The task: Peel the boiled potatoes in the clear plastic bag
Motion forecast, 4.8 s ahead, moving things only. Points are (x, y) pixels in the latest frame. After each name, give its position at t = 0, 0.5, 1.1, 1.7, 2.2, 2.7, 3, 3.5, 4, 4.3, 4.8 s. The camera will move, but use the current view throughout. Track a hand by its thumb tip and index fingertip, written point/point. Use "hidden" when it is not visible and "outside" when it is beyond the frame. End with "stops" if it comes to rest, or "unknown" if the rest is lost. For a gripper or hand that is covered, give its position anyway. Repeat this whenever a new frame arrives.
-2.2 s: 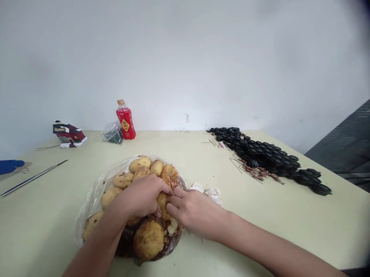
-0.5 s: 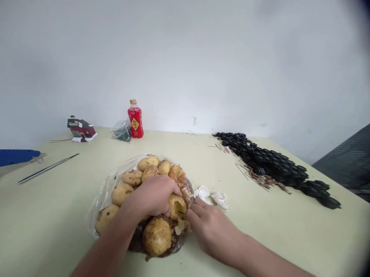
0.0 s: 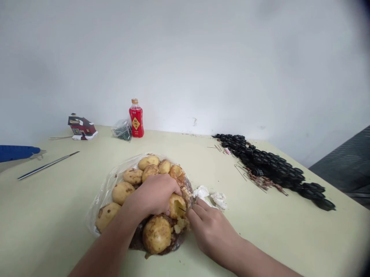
right hand: (194, 217)/(190, 229) (195, 219)/(187, 229) (187, 215)/(187, 220) (189, 208)/(189, 215) (194, 207)/(189, 214) (195, 210)/(191, 217) (193, 208)/(189, 215) (182, 206)/(182, 213) (182, 215)/(182, 220) (184, 214)/(186, 220) (191, 215)/(190, 224)

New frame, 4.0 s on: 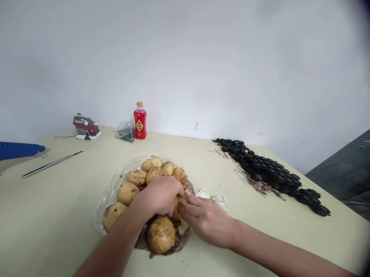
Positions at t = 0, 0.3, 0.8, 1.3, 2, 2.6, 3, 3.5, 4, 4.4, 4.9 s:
small dark blade: hidden hidden (186, 210) (188, 219) (191, 207) (184, 203) (184, 202) (192, 200) (190, 201) (188, 201) (187, 202)
left hand: (169, 215)/(182, 202) (169, 214)/(183, 200) (171, 218)/(184, 198) (170, 216)/(184, 200) (169, 212)/(180, 201) (168, 210)/(174, 207) (171, 214)/(175, 207) (169, 212)/(180, 206) (171, 213)/(179, 207) stops
right hand: (186, 216)/(185, 221) (188, 215)/(189, 221) (195, 216)/(193, 225) (204, 218)/(202, 232) (200, 203)/(196, 211) (196, 205)/(193, 216) (192, 207)/(189, 216) (200, 199)/(196, 206) (198, 201)/(193, 206) (197, 205)/(193, 210) (194, 206)/(189, 211)

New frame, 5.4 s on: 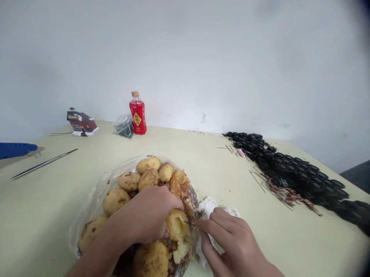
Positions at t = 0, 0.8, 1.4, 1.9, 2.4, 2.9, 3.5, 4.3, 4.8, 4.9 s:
small dark blade: (190, 223) (191, 221) (180, 222) (183, 221) (183, 220) (183, 218) (177, 228) (176, 220) (175, 217) (178, 225)
left hand: (166, 234)/(173, 224) (165, 232)/(175, 224) (164, 235)/(170, 225) (165, 235)/(173, 224) (165, 239)/(181, 213) stops
right hand: (205, 230)/(195, 232) (204, 228)/(193, 230) (195, 234)/(187, 230) (200, 232)/(191, 239) (195, 227)/(188, 232) (193, 231)/(187, 234) (196, 251)/(186, 259) (193, 240)/(184, 244) (195, 237)/(186, 240) (196, 239)/(187, 245)

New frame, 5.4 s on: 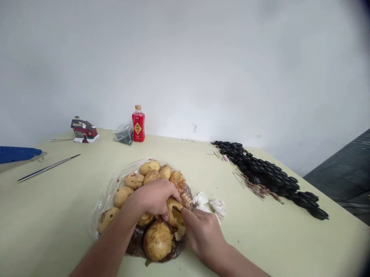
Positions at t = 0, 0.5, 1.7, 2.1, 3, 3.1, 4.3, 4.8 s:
small dark blade: (177, 209) (181, 208) (178, 208) (180, 209) (179, 210) (179, 207) (185, 211) (182, 206)
left hand: (164, 224)/(181, 203) (167, 223)/(181, 205) (166, 223)/(181, 204) (167, 224)/(182, 205) (167, 225)/(182, 205) (166, 225)/(182, 205) (171, 228)/(173, 208) (170, 227)/(168, 210)
right hand: (193, 221)/(185, 226) (192, 221)/(185, 226) (191, 219)/(187, 227) (195, 222)/(188, 224) (192, 221)/(187, 224) (192, 219)/(186, 222) (193, 216)/(191, 227) (190, 206)/(193, 218)

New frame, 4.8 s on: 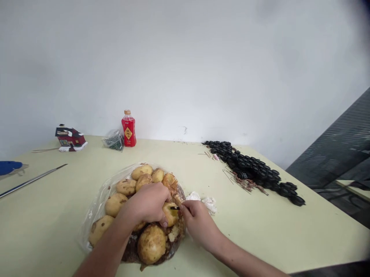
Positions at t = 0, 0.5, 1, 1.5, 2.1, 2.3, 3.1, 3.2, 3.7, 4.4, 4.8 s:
small dark blade: (175, 208) (175, 209) (175, 212) (171, 210) (176, 211) (173, 208) (175, 210) (171, 209) (176, 212) (174, 217) (175, 221)
right hand: (183, 207)/(185, 218) (182, 212)/(184, 223) (178, 216)/(178, 223) (176, 214)/(177, 221) (181, 213)/(181, 220) (182, 212)/(182, 219) (181, 211)/(181, 221) (179, 211)/(180, 220) (180, 212)/(182, 221) (186, 220)/(183, 227) (186, 224)/(190, 232)

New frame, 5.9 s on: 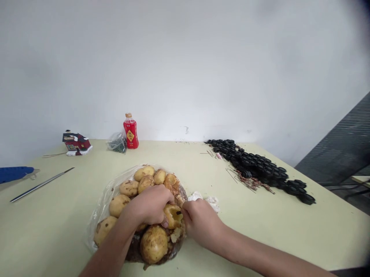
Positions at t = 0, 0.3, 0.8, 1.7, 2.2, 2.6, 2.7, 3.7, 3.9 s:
small dark blade: (179, 212) (176, 210) (172, 215) (176, 222) (173, 215) (176, 211) stops
right hand: (189, 216)/(189, 223) (185, 211)/(186, 221) (177, 218)/(186, 227) (190, 223)/(195, 226) (182, 221)/(188, 227) (187, 214)/(188, 217) (182, 215)/(185, 219) (184, 210)/(183, 219) (180, 209)/(180, 219)

